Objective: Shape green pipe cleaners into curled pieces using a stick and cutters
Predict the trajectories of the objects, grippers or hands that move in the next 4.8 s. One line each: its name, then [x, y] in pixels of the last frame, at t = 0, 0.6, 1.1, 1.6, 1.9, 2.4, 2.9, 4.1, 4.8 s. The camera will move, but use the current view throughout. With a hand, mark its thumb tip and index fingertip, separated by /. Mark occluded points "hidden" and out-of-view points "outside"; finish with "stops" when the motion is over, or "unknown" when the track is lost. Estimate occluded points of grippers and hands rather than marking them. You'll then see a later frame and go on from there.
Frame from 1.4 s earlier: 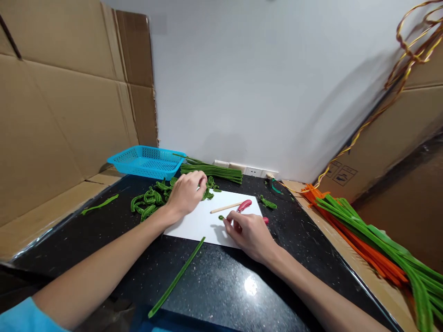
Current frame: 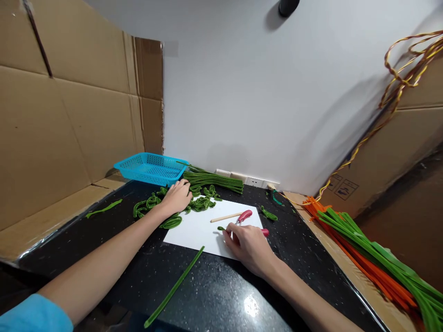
long green pipe cleaner: hidden [210, 169] [267, 179] [270, 198] [258, 185] [248, 184] [271, 165] [252, 196] [238, 195]
long green pipe cleaner: hidden [207, 171] [243, 176] [239, 185] [238, 178] [233, 178] [226, 159] hidden hidden
small green pipe cleaner scrap: [221, 229] [210, 228] stops
left hand: [191, 191]/[191, 188] [194, 181]/[197, 171] [214, 198]/[226, 178] [218, 204]/[231, 186] [214, 198]/[224, 179] [212, 195]/[219, 177] [205, 192]/[207, 177] [211, 196]/[219, 196] [228, 207]/[226, 206]
right hand: [227, 234]/[229, 242] [224, 231]/[217, 222] [252, 206]/[260, 183] [248, 210]/[247, 198] [255, 210]/[250, 198] [260, 204]/[251, 193] [274, 201]/[281, 177] [246, 210]/[240, 201] [250, 208]/[247, 187]

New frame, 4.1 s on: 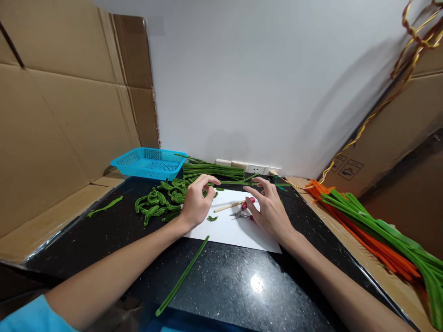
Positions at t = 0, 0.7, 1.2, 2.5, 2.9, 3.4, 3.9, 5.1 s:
long green pipe cleaner: [255, 184] [240, 183] [247, 193] [239, 188] [239, 181] [240, 186] [241, 193] [245, 196]
left hand: [213, 187]/[220, 186] [230, 196]/[228, 196] [232, 192]/[236, 204] [240, 199]/[238, 210] [240, 203]/[244, 209] [245, 213]/[251, 223] [247, 217]/[251, 228] [247, 242]/[251, 232]
right hand: [249, 197]/[242, 189] [253, 196]/[249, 175] [251, 200]/[247, 176] [252, 197]/[244, 179] [245, 200]/[239, 185] [247, 201]/[236, 186] [247, 199]/[239, 190] [243, 195]/[237, 196]

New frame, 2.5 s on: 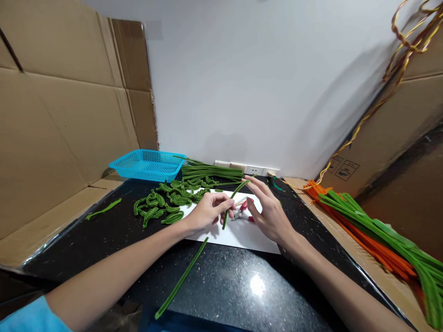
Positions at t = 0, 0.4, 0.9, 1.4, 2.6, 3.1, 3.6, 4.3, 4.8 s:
long green pipe cleaner: [237, 189] [237, 182] [238, 188] [239, 194] [243, 197] [244, 198] [243, 197] stops
left hand: [237, 200]/[236, 211] [238, 204]/[242, 210] [242, 214]/[249, 224] [244, 218]/[249, 229] [245, 243]/[249, 233] [248, 239]/[249, 233] [247, 242]/[250, 235] [247, 234]/[252, 234] [248, 232]/[246, 226]
right hand: [250, 198]/[241, 180] [243, 201]/[237, 186] [245, 202]/[234, 187] [244, 200]/[237, 192] [241, 197]/[235, 197] stops

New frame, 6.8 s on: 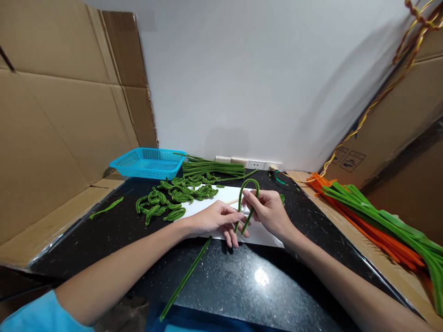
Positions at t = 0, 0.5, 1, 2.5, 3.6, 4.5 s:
long green pipe cleaner: [250, 184] [251, 185] [250, 187] [245, 195] stops
left hand: [249, 216]/[248, 230] [249, 222]/[248, 233] [249, 223]/[244, 231] [240, 197]/[241, 227] [241, 198]/[234, 221] [229, 191]/[231, 198]
right hand: [243, 193]/[246, 207] [243, 193]/[244, 202] [249, 190]/[246, 182] [252, 190]/[247, 189] [252, 185]/[247, 196] [246, 194]/[243, 182]

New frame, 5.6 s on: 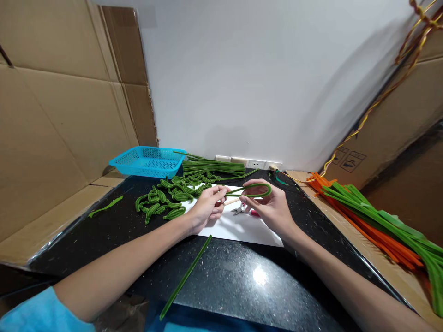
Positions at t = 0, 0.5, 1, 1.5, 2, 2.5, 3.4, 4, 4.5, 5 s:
long green pipe cleaner: [251, 191] [252, 192] [254, 190] [255, 190] [248, 192] [254, 197] [257, 195] [262, 204] [263, 202] [261, 205]
left hand: [230, 188]/[230, 192] [224, 191]/[227, 190] [228, 190]/[229, 190] [228, 191]/[229, 192] [223, 189]/[223, 190] [234, 198]/[232, 199] [234, 198]/[232, 199] [240, 205]/[236, 205] stops
right hand: [241, 198]/[245, 188] [242, 198]/[248, 190] [245, 194]/[251, 189] [245, 193]/[252, 189] [260, 181]/[254, 184] [279, 175]/[262, 193] [283, 177]/[261, 188] [280, 179]/[268, 202] [302, 177]/[268, 200] [292, 179]/[264, 204]

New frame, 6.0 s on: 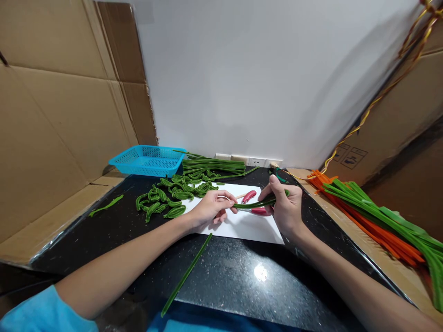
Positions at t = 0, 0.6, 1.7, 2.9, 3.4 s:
long green pipe cleaner: [260, 203] [260, 203] [261, 201] [240, 195] [238, 193]
left hand: [237, 202]/[236, 203] [239, 202]/[236, 203] [239, 201]/[238, 204] [225, 183]/[221, 183] [222, 180]/[216, 182]
right hand: [271, 177]/[260, 202] [265, 178]/[259, 201] [265, 179]/[258, 202] [241, 196]/[238, 198] [242, 192]/[239, 193]

